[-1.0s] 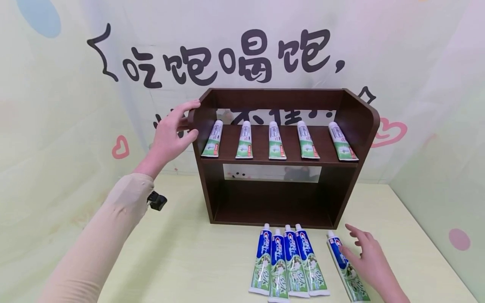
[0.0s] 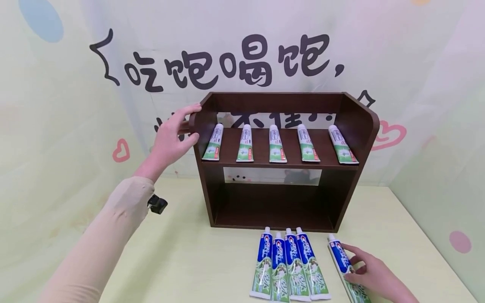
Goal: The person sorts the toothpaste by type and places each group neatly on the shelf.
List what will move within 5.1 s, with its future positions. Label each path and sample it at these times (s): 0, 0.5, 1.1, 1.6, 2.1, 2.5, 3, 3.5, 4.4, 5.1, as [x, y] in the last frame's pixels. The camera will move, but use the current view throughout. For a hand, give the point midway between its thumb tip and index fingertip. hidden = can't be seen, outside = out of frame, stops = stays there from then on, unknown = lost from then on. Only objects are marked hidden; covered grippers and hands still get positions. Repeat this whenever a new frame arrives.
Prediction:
blue and green Crest toothpaste tube: [346, 269] [344, 269] [343, 270] [342, 269] [343, 269] [342, 269] [341, 269] [338, 267] [308, 233] [280, 215]
right hand: [331, 258] [327, 259] [326, 256] [324, 255] [325, 256] [325, 256] [326, 255] [326, 252] [299, 221] [273, 206]

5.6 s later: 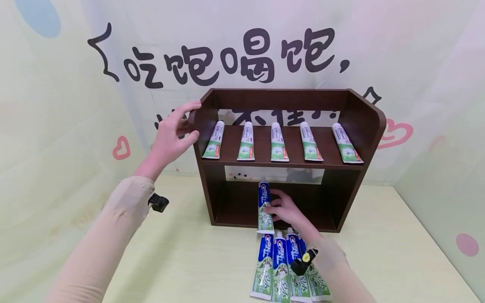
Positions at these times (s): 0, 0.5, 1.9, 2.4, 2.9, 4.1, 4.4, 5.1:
blue and green Crest toothpaste tube: [264, 208] [253, 204] [233, 200] [230, 200] [229, 200] stops
right hand: [259, 199] [247, 195] [227, 194] [225, 196] [223, 198] [221, 202] stops

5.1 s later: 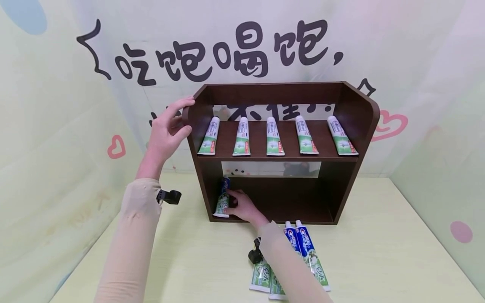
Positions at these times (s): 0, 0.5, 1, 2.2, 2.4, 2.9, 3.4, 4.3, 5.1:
right hand: [218, 200] [218, 199] [217, 199] [229, 196] [238, 198] [265, 206] [287, 217] [299, 235] [297, 243]

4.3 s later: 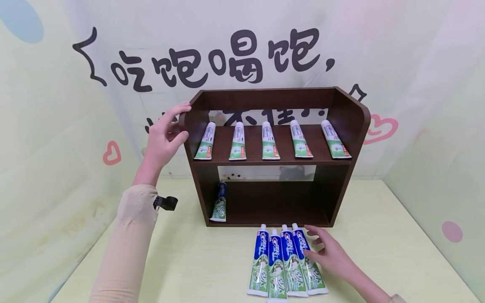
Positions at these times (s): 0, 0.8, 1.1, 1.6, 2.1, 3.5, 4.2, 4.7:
blue and green Crest toothpaste tube: [308, 260] [308, 260] [308, 260] [306, 259] [307, 259] [306, 250] [283, 227] [269, 215]
right hand: [295, 238] [293, 245] [293, 247] [292, 245] [292, 245] [292, 235] [274, 213] [261, 202]

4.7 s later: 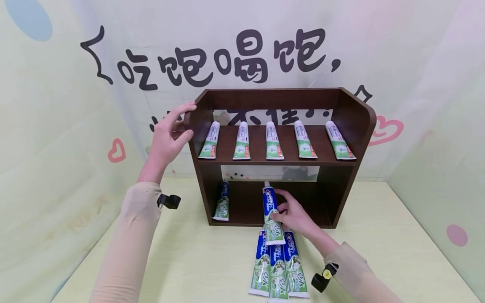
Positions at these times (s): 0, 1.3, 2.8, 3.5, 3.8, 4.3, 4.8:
blue and green Crest toothpaste tube: [272, 215] [246, 197] [246, 201] stops
right hand: [264, 202] [242, 185] [238, 194] [237, 196] stops

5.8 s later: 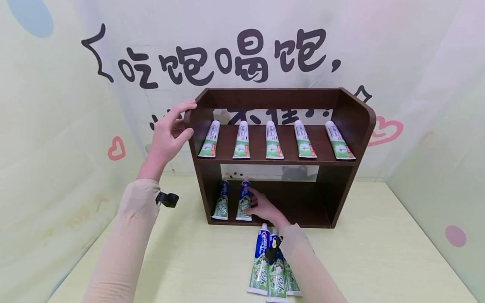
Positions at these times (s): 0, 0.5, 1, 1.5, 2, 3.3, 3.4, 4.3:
right hand: [238, 198] [237, 198] [242, 193] [251, 192] [259, 198] [279, 235] [280, 236] [277, 247]

